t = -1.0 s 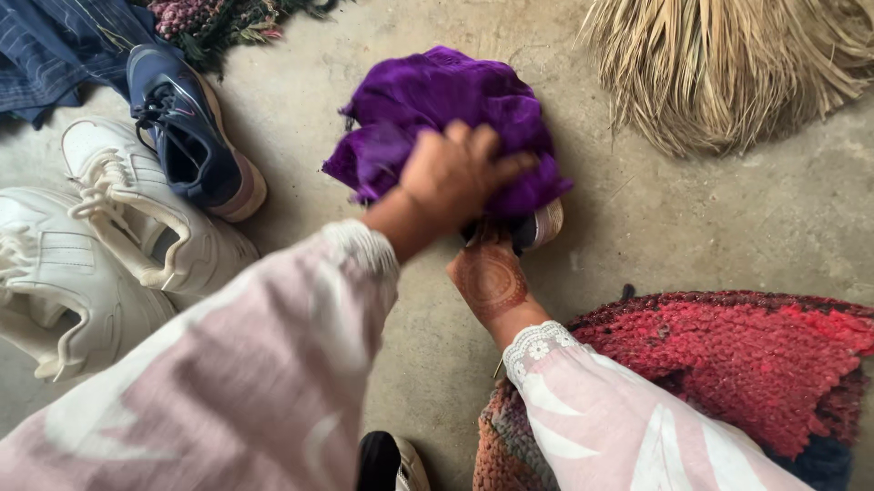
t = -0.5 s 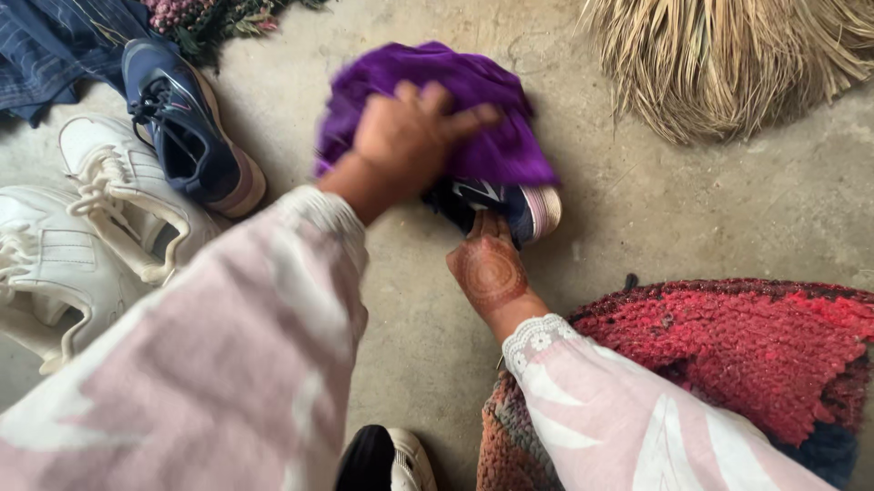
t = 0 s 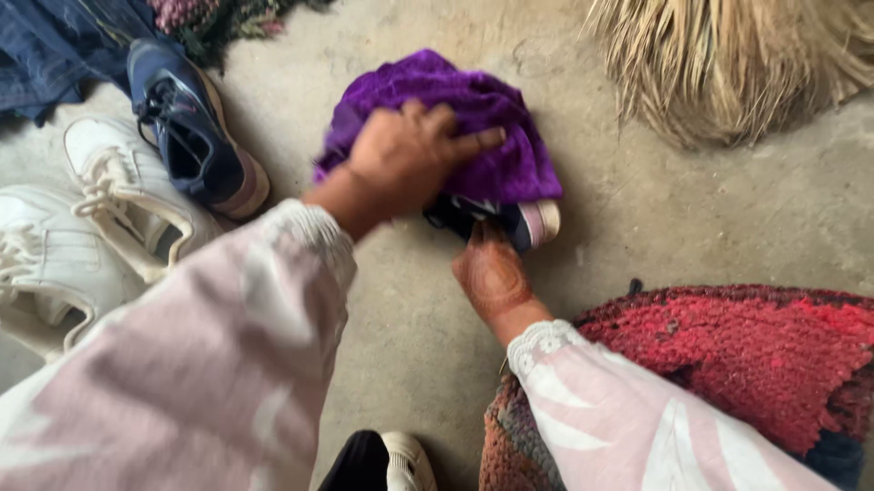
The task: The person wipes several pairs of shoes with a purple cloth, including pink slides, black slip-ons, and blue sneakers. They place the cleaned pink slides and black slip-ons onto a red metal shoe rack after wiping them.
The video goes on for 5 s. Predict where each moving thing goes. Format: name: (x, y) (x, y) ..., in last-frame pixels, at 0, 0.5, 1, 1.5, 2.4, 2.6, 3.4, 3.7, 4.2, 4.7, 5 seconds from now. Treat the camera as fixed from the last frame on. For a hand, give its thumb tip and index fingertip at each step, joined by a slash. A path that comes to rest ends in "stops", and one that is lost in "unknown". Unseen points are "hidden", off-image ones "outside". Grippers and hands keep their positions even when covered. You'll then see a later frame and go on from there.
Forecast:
purple cloth: (440, 120) (426, 131) (442, 148) (445, 143) (449, 126) (418, 119) (435, 125) (427, 127) (436, 144) (478, 227) (418, 217)
navy blue sneaker: (494, 214) (501, 223) (522, 237) (522, 229) (536, 173) (527, 151) (532, 153) (522, 146) (539, 159) (523, 133) (524, 145)
left hand: (463, 189)/(515, 151) (454, 181)/(495, 168) (480, 206)/(518, 192) (474, 195)/(512, 178) (448, 186)/(484, 130) (449, 177)/(447, 130) (469, 184)/(465, 138) (465, 177)/(470, 123) (478, 205)/(485, 142) (551, 242)/(493, 197) (453, 181)/(434, 156)
right hand: (479, 255)/(481, 244) (483, 257)/(481, 242) (485, 257)/(479, 245) (490, 254)/(479, 246) (536, 197)/(519, 185) (534, 199)/(517, 187) (536, 195)/(523, 184) (534, 196)/(521, 184) (536, 195)/(523, 183) (544, 193)/(532, 169) (528, 185)/(531, 159)

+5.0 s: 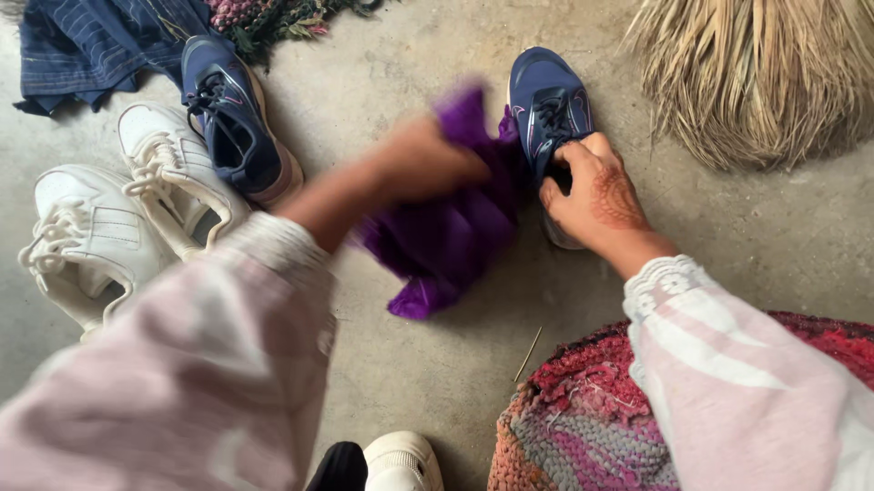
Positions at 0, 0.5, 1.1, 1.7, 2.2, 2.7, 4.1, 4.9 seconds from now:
purple cloth: (440, 211) (332, 136) (404, 193) (441, 88) (394, 99) (369, 105) (395, 61) (377, 67)
navy blue sneaker: (238, 120) (207, 74) (333, 104) (404, 194) (404, 194) (416, 98) (413, 105) (414, 115)
left hand: (478, 175)/(460, 150) (305, 150)/(224, 94) (387, 186)/(382, 134) outside unknown
right hand: (555, 185)/(559, 158) (441, 133)/(446, 137) (432, 138)/(438, 119) outside (410, 151)/(437, 82) (422, 186)/(439, 119) (424, 191)/(433, 128) (419, 218)/(430, 162)

